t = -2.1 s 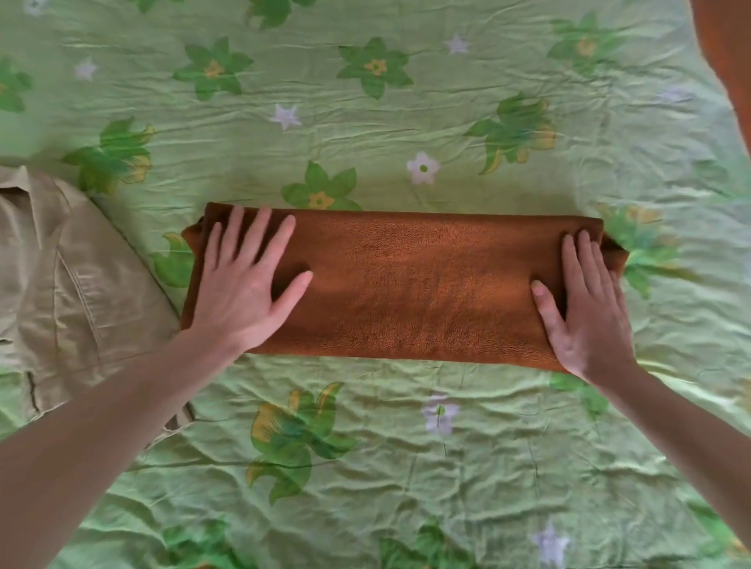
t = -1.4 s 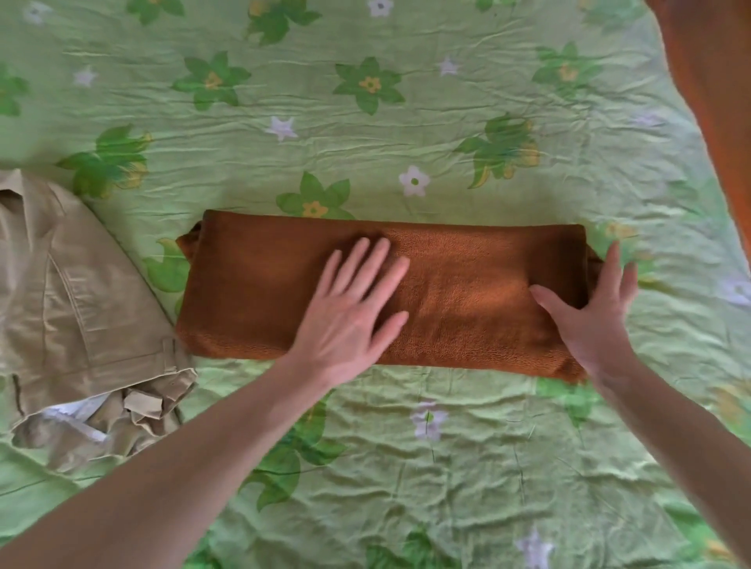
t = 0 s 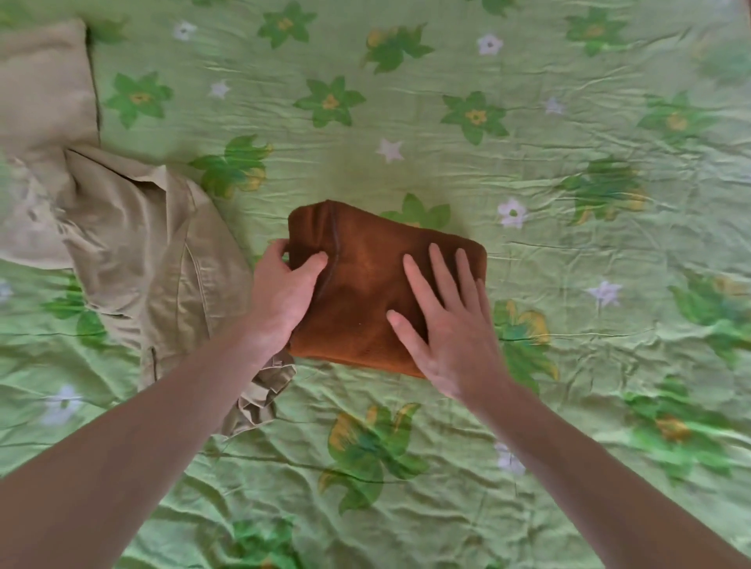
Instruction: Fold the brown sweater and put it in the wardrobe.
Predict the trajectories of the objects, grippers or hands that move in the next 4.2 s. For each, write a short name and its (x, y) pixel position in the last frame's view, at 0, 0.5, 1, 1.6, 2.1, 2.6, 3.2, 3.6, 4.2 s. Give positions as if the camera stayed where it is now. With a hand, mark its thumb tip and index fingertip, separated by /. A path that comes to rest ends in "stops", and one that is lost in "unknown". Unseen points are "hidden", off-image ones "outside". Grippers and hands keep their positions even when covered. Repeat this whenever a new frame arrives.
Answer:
brown sweater: (381, 291) (388, 298) (390, 298) (383, 301) (466, 338) hidden hidden hidden hidden
left hand: (323, 248)/(309, 239) (386, 284)/(377, 236) (389, 279)/(376, 231) (352, 255)/(301, 277) (330, 284)/(340, 279) unknown
right hand: (394, 310)/(412, 256) (413, 287)/(433, 246) (412, 287)/(431, 245) (427, 291)/(471, 275) (645, 320)/(614, 292) unknown

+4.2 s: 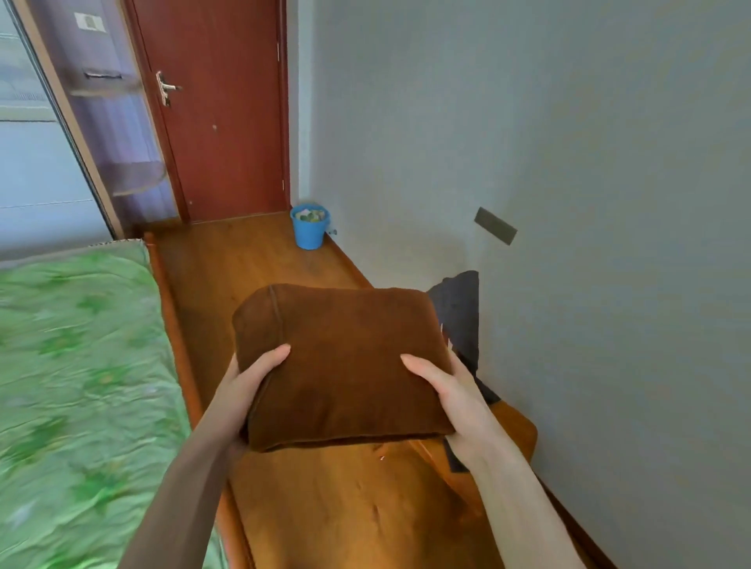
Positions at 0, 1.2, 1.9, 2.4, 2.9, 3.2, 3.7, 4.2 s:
brown sweater: (346, 366) (279, 200) (177, 141) (156, 119) (125, 97) (102, 94) (34, 70) outside
left hand: (292, 345)/(274, 329) (246, 189)/(234, 199) (144, 129)/(134, 138) (126, 109)/(116, 116) (97, 87)/(86, 94) (75, 86)/(65, 92) (10, 69)/outside outside
right hand: (404, 344)/(426, 334) (309, 181)/(308, 187) (202, 126)/(207, 137) (177, 106)/(182, 117) (143, 83)/(149, 96) (117, 80)/(123, 90) (48, 53)/(44, 62) outside

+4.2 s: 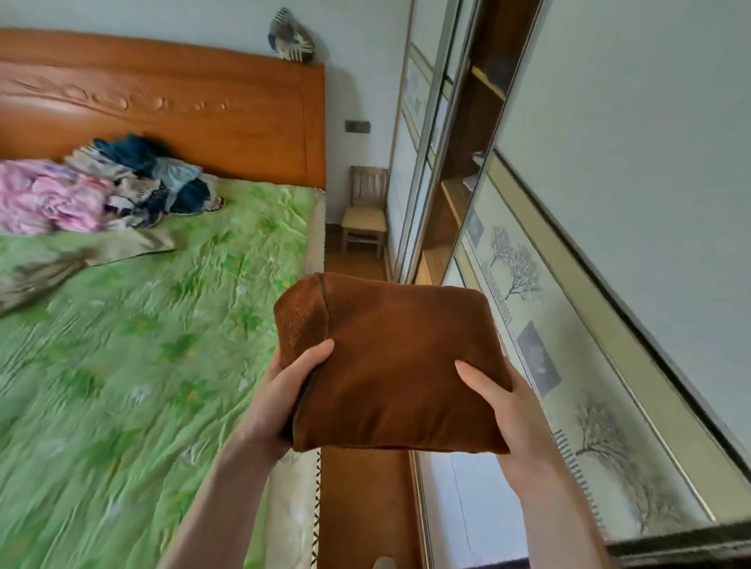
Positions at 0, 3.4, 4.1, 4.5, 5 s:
brown sweater: (393, 364) (476, 26) (530, 16) (528, 23) (534, 32)
left hand: (338, 345)/(330, 334) (474, 16)/(478, 29) (541, 6)/(547, 24) (547, 15)/outside (545, 29)/(570, 24)
right hand: (453, 368)/(464, 345) outside/(492, 10) (552, 14)/(591, 28) (553, 6)/outside (562, 28)/(597, 32)

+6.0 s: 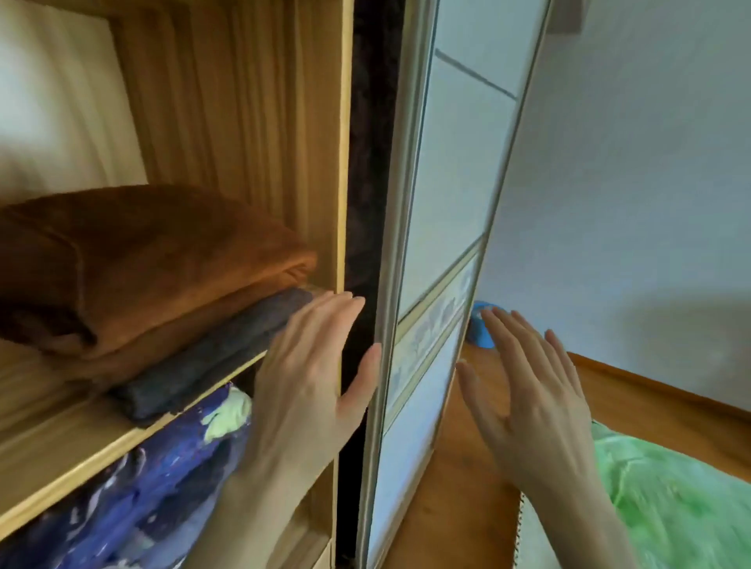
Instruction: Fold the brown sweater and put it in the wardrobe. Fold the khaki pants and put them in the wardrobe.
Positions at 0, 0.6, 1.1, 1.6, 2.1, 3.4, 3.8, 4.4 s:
left hand: (370, 342)/(359, 302) (540, 316)/(528, 293) (568, 280)/(558, 265) (556, 250)/(550, 239) (562, 233)/(558, 226) (668, 227)/(674, 230) (714, 229)/(725, 232) outside
right hand: (467, 361)/(486, 314) (618, 342)/(646, 314) (621, 295)/(641, 276) (605, 258)/(623, 247) (600, 243)/(616, 235) (688, 238)/(710, 241) (730, 237)/outside outside

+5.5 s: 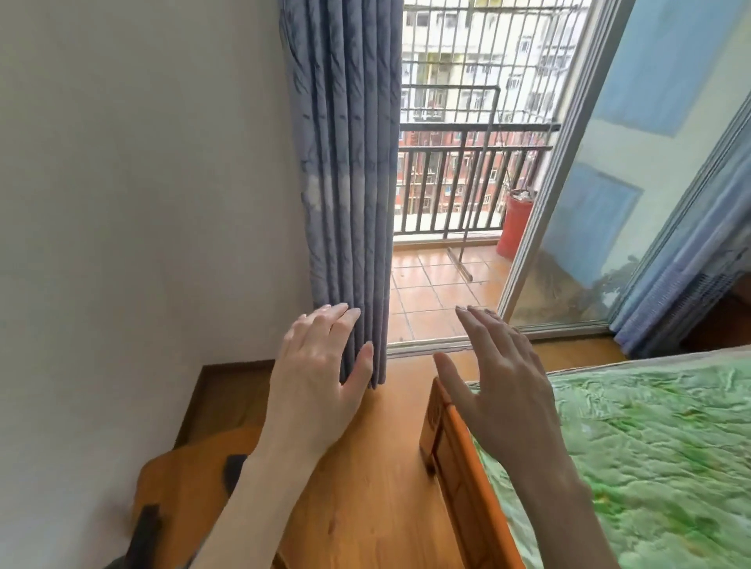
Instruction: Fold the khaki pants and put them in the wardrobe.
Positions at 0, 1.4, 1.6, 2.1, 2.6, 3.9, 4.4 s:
left hand: (366, 343)/(353, 311) (453, 176)/(450, 169) (456, 161)/(455, 154) (498, 164)/(501, 160) (569, 162)/(573, 159) outside outside
right hand: (442, 355)/(460, 311) (485, 181)/(499, 175) (488, 163)/(505, 158) (521, 163)/(539, 161) (589, 166)/(609, 166) outside outside

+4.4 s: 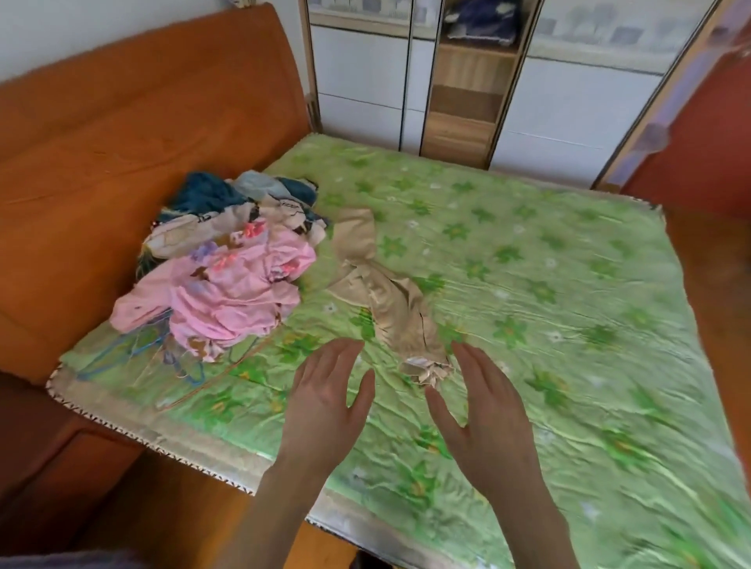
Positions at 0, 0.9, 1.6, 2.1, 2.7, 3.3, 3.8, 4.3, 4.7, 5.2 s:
khaki pants: (385, 293) (385, 293) (392, 304) (421, 303) (397, 303) (443, 283) (454, 258) (457, 226) (484, 201) (458, 240)
left hand: (367, 374)/(359, 345) (405, 354)/(402, 342) (397, 325)/(401, 323) (398, 215)/(410, 207) (436, 161)/(438, 171) (410, 212)/(407, 203) (351, 219)/(362, 211) (367, 128)/(357, 149) (360, 39)/(350, 75) (390, 67)/(384, 81)
right hand: (432, 389)/(454, 346) (439, 371)/(459, 354) (459, 337)/(456, 333) (499, 237)/(500, 232) (459, 166)/(453, 165) (541, 76)/(517, 77) (627, 86)/(601, 105) (634, 97)/(643, 90) outside (616, 83)/(614, 92)

